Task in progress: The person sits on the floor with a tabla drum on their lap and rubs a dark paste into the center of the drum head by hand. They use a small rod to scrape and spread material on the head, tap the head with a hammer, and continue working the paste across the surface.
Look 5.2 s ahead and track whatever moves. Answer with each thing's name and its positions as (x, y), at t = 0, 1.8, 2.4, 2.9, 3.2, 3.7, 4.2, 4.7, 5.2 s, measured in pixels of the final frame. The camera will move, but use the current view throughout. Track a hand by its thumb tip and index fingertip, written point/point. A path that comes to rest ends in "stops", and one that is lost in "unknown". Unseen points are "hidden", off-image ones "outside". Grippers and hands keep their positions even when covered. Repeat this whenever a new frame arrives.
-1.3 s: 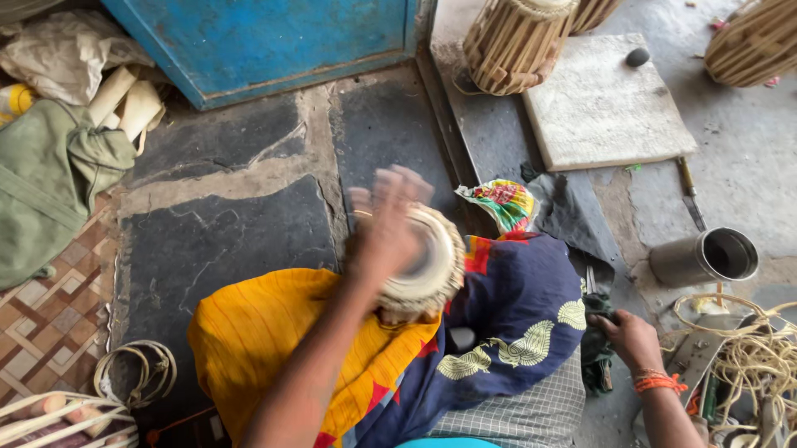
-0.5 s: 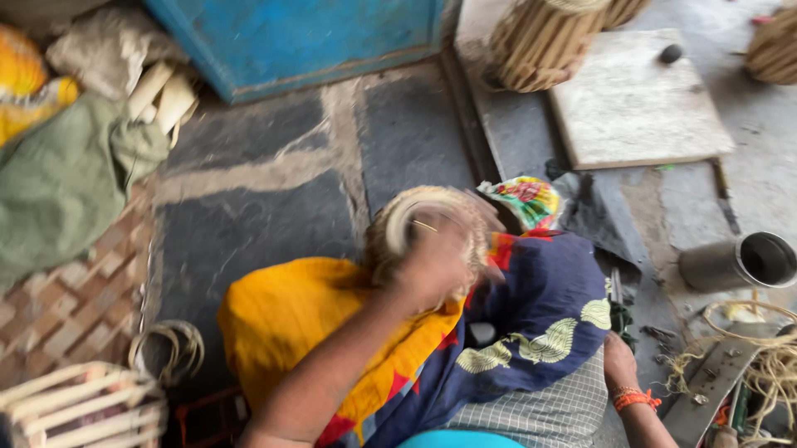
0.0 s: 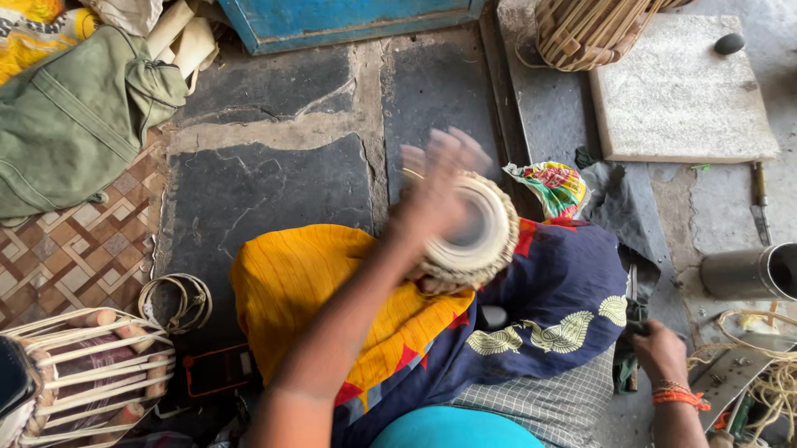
small tabla drum with braided rim: (461, 231) (456, 211) (455, 219) (462, 224) (447, 228) (436, 228) (458, 218) (456, 225) (442, 211)
smooth black polishing stone: (493, 316) (493, 316) (493, 316) (493, 316) (493, 316) (487, 311) (564, 361) (579, 298) (591, 246)
left hand: (475, 201)/(470, 152) (517, 235)/(510, 179) (508, 239)/(516, 188) (496, 205)/(489, 153) (476, 200)/(465, 175) (463, 217)/(459, 175) (498, 217)/(476, 156) (502, 222)/(486, 169) (511, 212)/(497, 163)

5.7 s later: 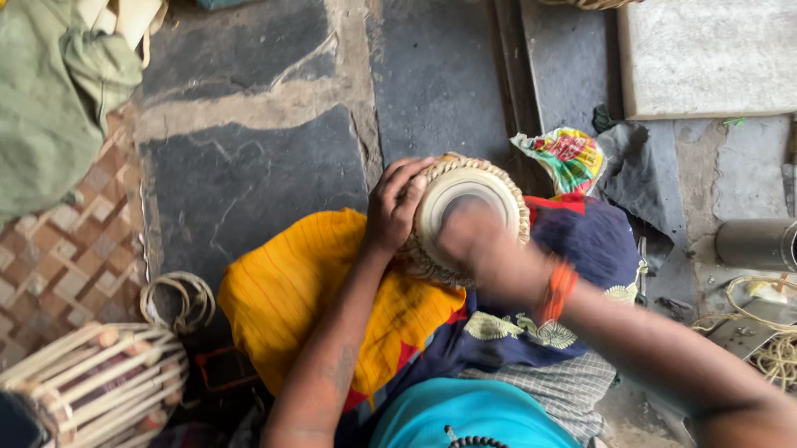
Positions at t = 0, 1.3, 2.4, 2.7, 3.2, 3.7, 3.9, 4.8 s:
small tabla drum with braided rim: (466, 219) (478, 215) (486, 207) (490, 206) (481, 213) (477, 222) (477, 214) (486, 203)
left hand: (416, 187)/(424, 171) (428, 169)/(431, 165) (428, 174)/(431, 169) (429, 168)/(433, 164) (421, 175)/(427, 170) (420, 170)/(426, 168) (421, 169)/(427, 166) (422, 163)/(431, 160)
right hand: (468, 230)/(454, 218) (466, 219)/(474, 206) (451, 234)/(452, 206) (440, 228)/(447, 210) (447, 225)/(446, 203) (445, 205)/(456, 184) (447, 223)/(456, 204) (448, 229)/(445, 210)

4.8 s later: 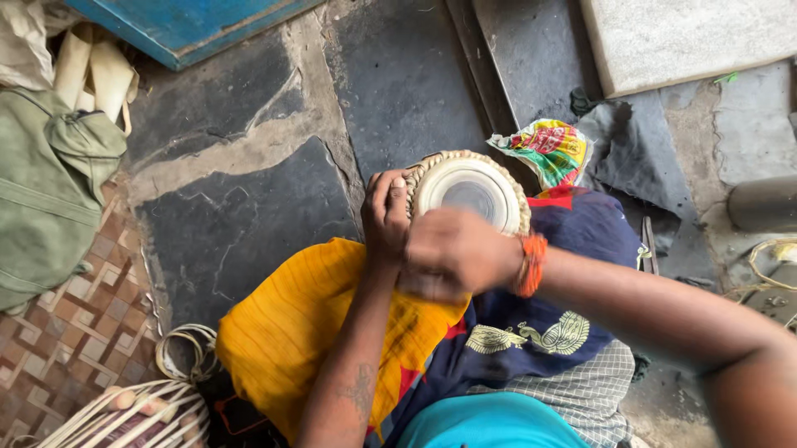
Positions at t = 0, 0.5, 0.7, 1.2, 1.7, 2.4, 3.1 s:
small tabla drum with braided rim: (466, 212) (450, 226) (433, 242) (470, 215) (422, 232) (424, 208) (425, 209)
left hand: (394, 182)/(404, 177) (379, 195)/(388, 190) (366, 224)/(368, 222) (415, 181)/(423, 160) (358, 251)/(343, 240) (444, 254)/(438, 241) (441, 257)/(442, 233)
right hand: (430, 245)/(423, 226) (430, 248)/(428, 233) (423, 249)/(418, 234) (437, 223)/(439, 201) (406, 213)/(403, 196) (375, 200)/(388, 189) (377, 187)/(392, 181)

